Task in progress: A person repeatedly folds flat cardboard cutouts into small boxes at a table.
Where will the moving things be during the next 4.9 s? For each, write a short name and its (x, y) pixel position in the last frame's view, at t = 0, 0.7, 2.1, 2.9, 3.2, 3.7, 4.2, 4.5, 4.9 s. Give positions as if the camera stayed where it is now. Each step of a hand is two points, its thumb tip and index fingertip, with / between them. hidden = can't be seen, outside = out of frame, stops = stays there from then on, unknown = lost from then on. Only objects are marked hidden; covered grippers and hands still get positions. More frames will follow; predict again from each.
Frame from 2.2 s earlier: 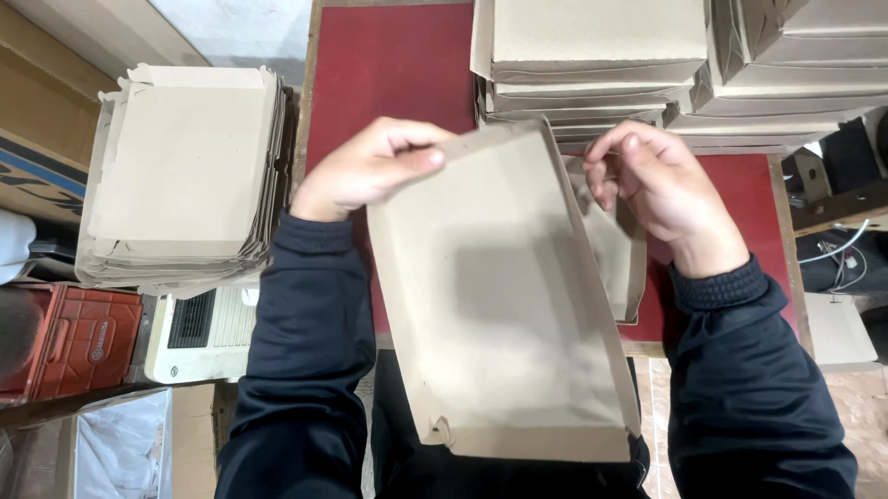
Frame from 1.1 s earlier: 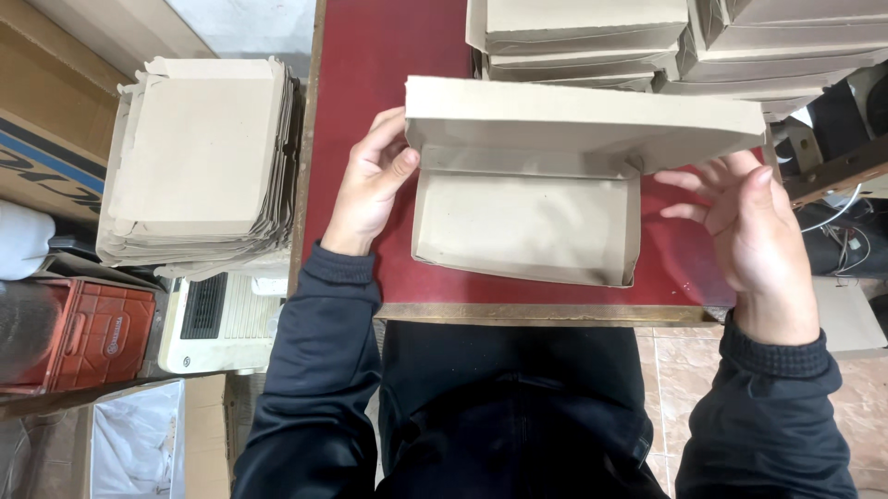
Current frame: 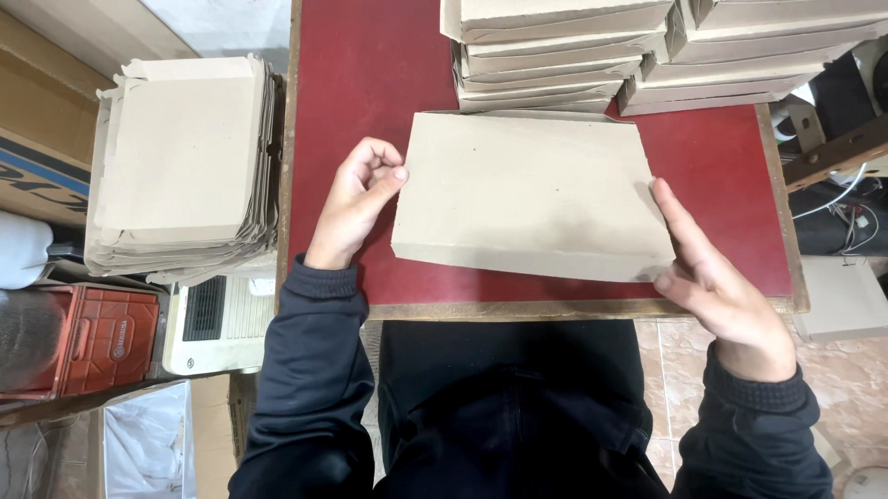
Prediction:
cardboard box lid: (530, 194) (532, 205) (544, 196) (545, 187) (550, 182) stops
left hand: (406, 170)/(398, 165) (415, 201)/(408, 199) (440, 262)/(426, 227) (445, 256)/(428, 227) (449, 247)/(433, 227) (451, 253)/(428, 240) (435, 252)/(434, 247) (458, 258)/(452, 246) (596, 260)/(584, 223)
right hand: (654, 279)/(659, 185) (645, 287)/(638, 202) (646, 270)/(654, 228) (663, 260)/(660, 230) (674, 248)/(668, 225) (665, 256)/(665, 233) (663, 262)/(673, 232) (665, 257)/(672, 232) (662, 254)/(671, 231)

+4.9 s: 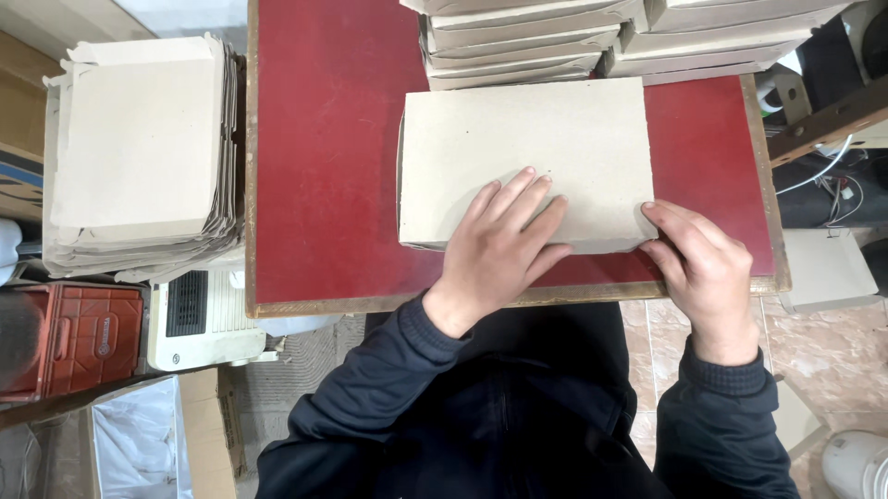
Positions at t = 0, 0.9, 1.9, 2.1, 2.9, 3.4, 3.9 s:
cardboard box lid: (526, 164) (527, 163) (530, 165) (530, 167) (533, 204) (536, 222) (561, 239)
cardboard box base: hidden hidden hidden hidden (519, 285) (537, 120) (564, 138)
left hand: (574, 245)/(561, 206) (560, 246)/(566, 213) (537, 233)/(575, 226) (537, 234)/(575, 228) (455, 231)/(425, 175) (424, 263)/(370, 199) (420, 277)/(396, 222)
right hand: (642, 235)/(650, 211) (653, 237)/(645, 215) (637, 243)/(644, 223) (635, 243)/(642, 226) (627, 279)/(637, 236) (669, 250)/(687, 244) (702, 250)/(736, 215)

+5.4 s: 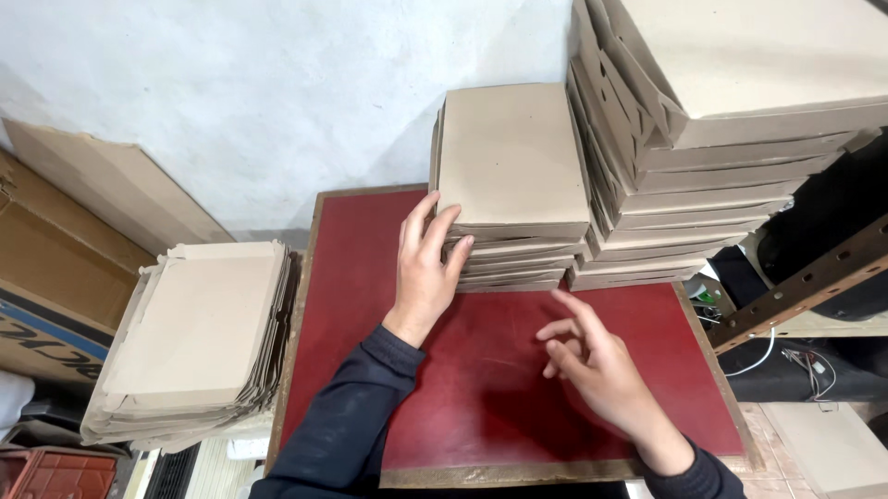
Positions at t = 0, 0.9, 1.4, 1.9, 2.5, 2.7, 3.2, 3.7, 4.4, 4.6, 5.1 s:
cardboard box lid: (511, 157) (524, 205) stops
cardboard box cutout: (194, 326) (194, 326) (205, 316) (202, 317) (207, 302) (263, 385) (515, 437) (513, 415) (507, 404) (505, 409) (503, 411)
left hand: (466, 236)/(457, 211) (299, 379)/(303, 376) (249, 378)/(252, 378) (271, 368)/(262, 366) (175, 373)/(179, 372) outside outside (501, 358)/(504, 322) (501, 331)/(501, 330) (498, 337)/(499, 332) (499, 341)/(501, 333)
right hand: (551, 345)/(551, 292) (344, 392)/(348, 391) (282, 372)/(295, 376) (279, 362)/(278, 368) (311, 342)/(294, 343) (389, 294)/(356, 305) (610, 362)/(598, 332) (594, 336)/(595, 319) (604, 326)/(603, 321) (591, 331)/(588, 324) (589, 327)/(577, 320)

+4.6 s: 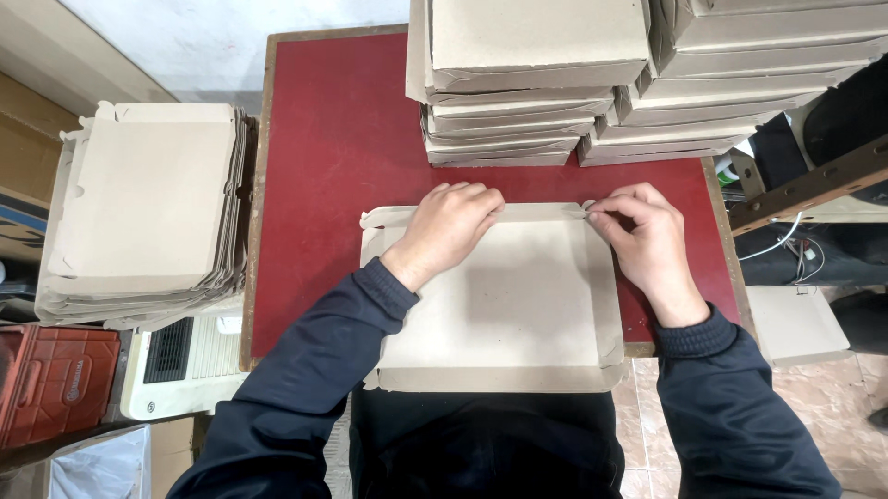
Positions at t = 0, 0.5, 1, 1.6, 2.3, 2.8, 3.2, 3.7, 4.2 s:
cardboard box cutout: (493, 297) (488, 298) (487, 298) (487, 298) (487, 299) (480, 283) (464, 290) (410, 262) (338, 273)
cardboard box cutout: hidden hidden hidden hidden hidden (555, 365) (555, 365) (573, 314) (539, 282)
left hand: (489, 222)/(491, 216) (490, 226)/(493, 217) (492, 223)/(497, 217) (493, 226)/(497, 219) (489, 225)/(496, 215) (454, 193)/(461, 181) (384, 226)/(385, 198) (302, 222)/(297, 198) (231, 246)/(213, 223)
right hand: (594, 216)/(592, 209) (593, 211)/(581, 204) (589, 216)/(583, 210) (589, 218)/(581, 214) (597, 220)/(586, 214) (623, 205)/(610, 193) (671, 200)/(622, 174) (577, 256)/(578, 218) (623, 335)/(610, 285)

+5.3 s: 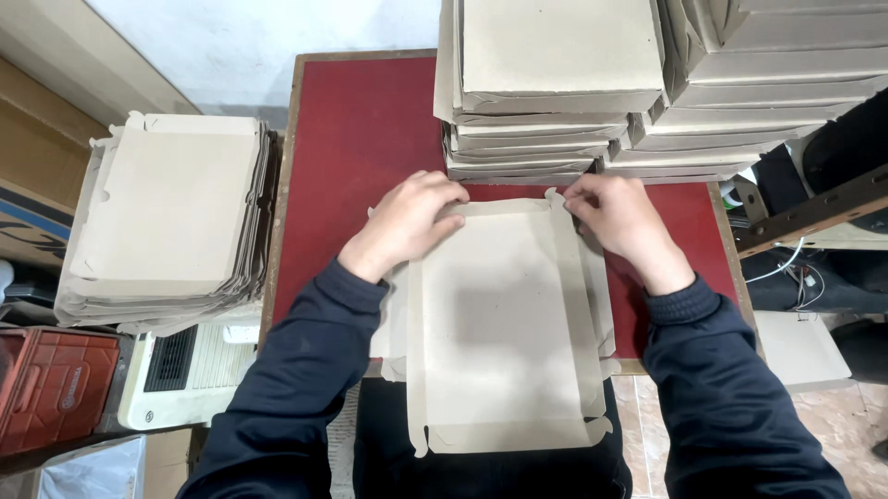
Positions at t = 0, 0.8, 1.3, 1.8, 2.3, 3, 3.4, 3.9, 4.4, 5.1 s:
cardboard box cutout: (502, 323) (494, 341) (498, 342) (496, 337) (463, 279) (478, 294) (482, 296) (483, 299) (483, 300) (469, 273)
left hand: (457, 220)/(464, 202) (469, 220)/(477, 219) (471, 221)/(477, 221) (440, 209)/(446, 203) (326, 265)/(321, 245) (411, 217)/(422, 202) (430, 228)/(439, 227) (436, 230)/(442, 230) (433, 231)/(442, 231) (348, 262)/(358, 257)
right hand: (574, 206)/(567, 200) (545, 213)/(539, 212) (551, 215)/(542, 211) (565, 208)/(557, 206) (636, 158)/(571, 171) (576, 211)/(568, 203) (566, 217)/(559, 214) (556, 226)/(553, 223) (564, 222)/(559, 220) (617, 162)/(560, 187)

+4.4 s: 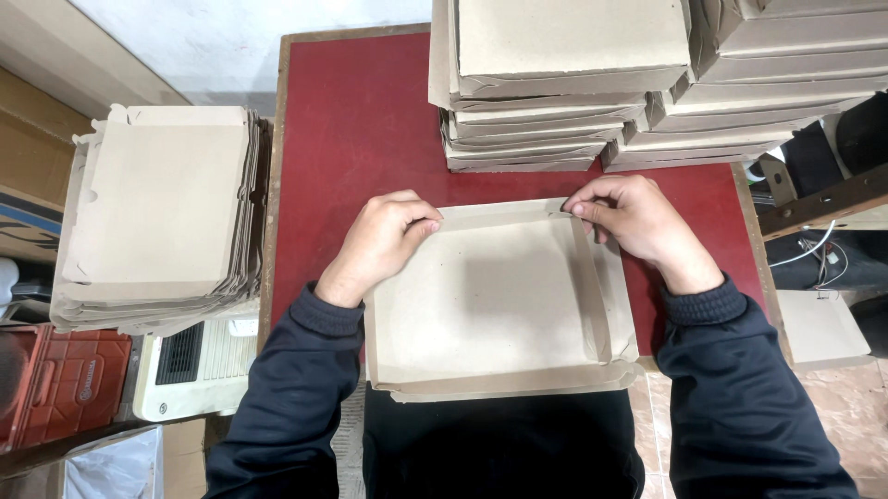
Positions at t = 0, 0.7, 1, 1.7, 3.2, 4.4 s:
cardboard box cutout: (488, 295) (473, 271) (484, 318) (501, 339) (506, 351) (498, 356)
left hand: (434, 225)/(443, 225) (343, 266)/(354, 259) (388, 347)/(384, 324) (417, 222)/(423, 215) (429, 228)/(435, 236) (427, 230)/(433, 238)
right hand: (573, 211)/(567, 209) (630, 145)/(569, 173) (582, 195)/(570, 188) (577, 213)/(563, 213) (559, 227)/(557, 231) (568, 238)/(557, 236)

